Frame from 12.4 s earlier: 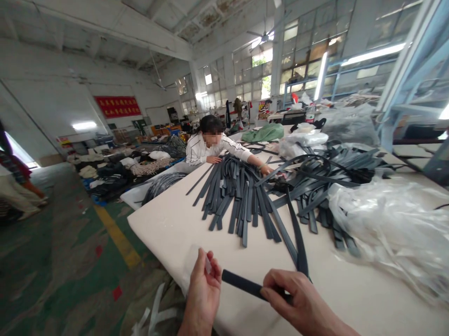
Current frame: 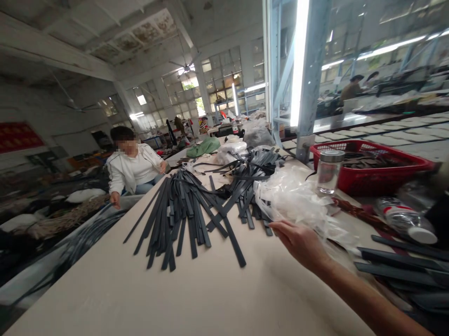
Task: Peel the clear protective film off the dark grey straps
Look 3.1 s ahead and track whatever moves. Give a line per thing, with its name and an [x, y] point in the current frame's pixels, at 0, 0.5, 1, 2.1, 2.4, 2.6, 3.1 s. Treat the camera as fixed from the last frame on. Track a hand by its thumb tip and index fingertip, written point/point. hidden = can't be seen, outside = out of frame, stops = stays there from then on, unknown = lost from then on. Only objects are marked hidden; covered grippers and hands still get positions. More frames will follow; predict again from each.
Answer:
dark grey strap: [225, 222] [226, 225] [227, 232] [222, 259] [224, 262] [225, 264] [230, 271]
clear plastic film sleeve: hidden hidden hidden [150, 328] [152, 330] outside outside
right hand: [276, 227]/[269, 225] [236, 244]/[242, 242] [239, 251]/[231, 255] [198, 327]/outside [200, 318]/[211, 332] outside [200, 335]/outside

